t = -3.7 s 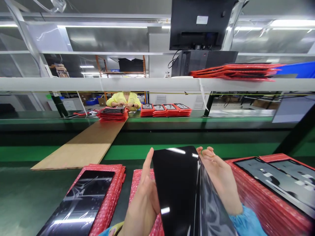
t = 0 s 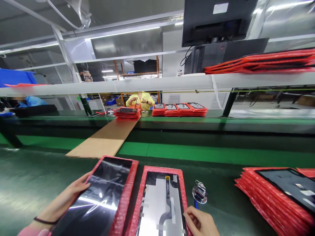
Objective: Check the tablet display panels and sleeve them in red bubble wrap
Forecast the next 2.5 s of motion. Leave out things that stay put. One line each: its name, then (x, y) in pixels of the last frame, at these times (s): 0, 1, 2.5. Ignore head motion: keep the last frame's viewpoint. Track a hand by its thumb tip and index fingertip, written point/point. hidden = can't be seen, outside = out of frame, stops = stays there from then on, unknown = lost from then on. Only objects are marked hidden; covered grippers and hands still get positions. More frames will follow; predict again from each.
tablet display panel: (98, 200) (89, 197) (89, 197)
tablet display panel: hidden (162, 209) (173, 180)
red bubble wrap sleeve: (123, 200) (112, 196) (112, 196)
left hand: (95, 180)/(99, 173) (144, 195)/(144, 192) (149, 159)/(155, 148)

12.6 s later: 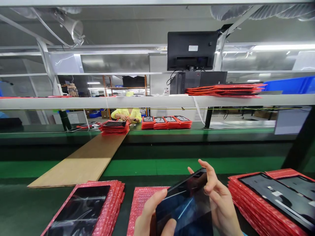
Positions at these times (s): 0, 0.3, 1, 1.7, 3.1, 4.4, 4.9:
tablet display panel: (186, 210) (184, 210) (177, 213) (176, 210) (165, 229) outside outside
red bubble wrap sleeve: (143, 203) (143, 203) (143, 203) (143, 203) (143, 203) (123, 211) outside
right hand: (207, 185)/(207, 193) (202, 182)/(206, 189) (212, 178)/(220, 183) (200, 181)/(208, 189) (199, 197)/(193, 194) unknown

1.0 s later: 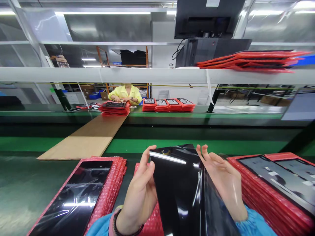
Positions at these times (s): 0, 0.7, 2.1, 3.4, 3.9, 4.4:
tablet display panel: (181, 195) (181, 193) (166, 207) (123, 216) outside (88, 193)
tablet display panel: hidden hidden hidden hidden (155, 193) (155, 200)
red bubble wrap sleeve: (153, 220) (153, 220) (153, 220) (115, 197) (82, 231) (114, 186)
left hand: (153, 159)/(152, 146) (149, 157)/(153, 147) (142, 164)/(143, 162) (141, 197)/(136, 183) (64, 186)/(73, 179) (116, 176)/(118, 173)
right hand: (217, 159)/(224, 165) (204, 162)/(212, 169) (198, 174)/(191, 171) unknown

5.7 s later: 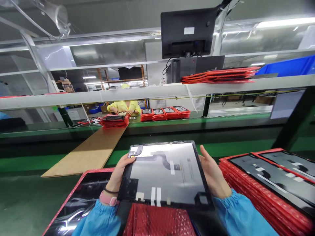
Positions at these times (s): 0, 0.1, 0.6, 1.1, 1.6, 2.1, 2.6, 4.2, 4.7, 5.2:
tablet display panel: (165, 174) (163, 163) (166, 150) (157, 173) (153, 159) (162, 168) (180, 171) (149, 168) (146, 176) (145, 178)
left hand: (137, 155)/(137, 153) (134, 153)/(133, 150) (141, 164)/(138, 157) (145, 169)/(145, 158) (147, 171)/(149, 168) (163, 212)/(177, 200) (138, 162)/(137, 165) (109, 161)/(112, 160) unknown
right hand: (199, 144)/(180, 153) (203, 145)/(185, 152) (185, 158)/(186, 141) (175, 169)/(172, 153) (189, 155)/(172, 151) (188, 173)/(180, 165) (209, 182)/(194, 169) (176, 200)/(164, 183) (181, 196)/(180, 208) (180, 184)/(196, 204)

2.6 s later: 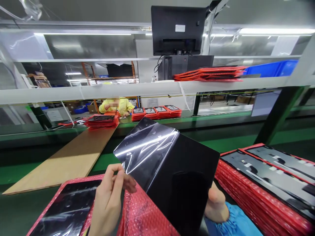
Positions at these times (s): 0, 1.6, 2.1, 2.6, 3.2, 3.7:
tablet display panel: (175, 177) (140, 176) (136, 188) (136, 188) (144, 189) (146, 189)
left hand: (126, 170)/(126, 174) (90, 172)/(94, 170) unknown
right hand: (208, 190)/(190, 175) (172, 218)/(158, 196) (178, 212)/(176, 224) (177, 196)/(194, 216) (171, 209)/(168, 205) (164, 228)/(168, 167)

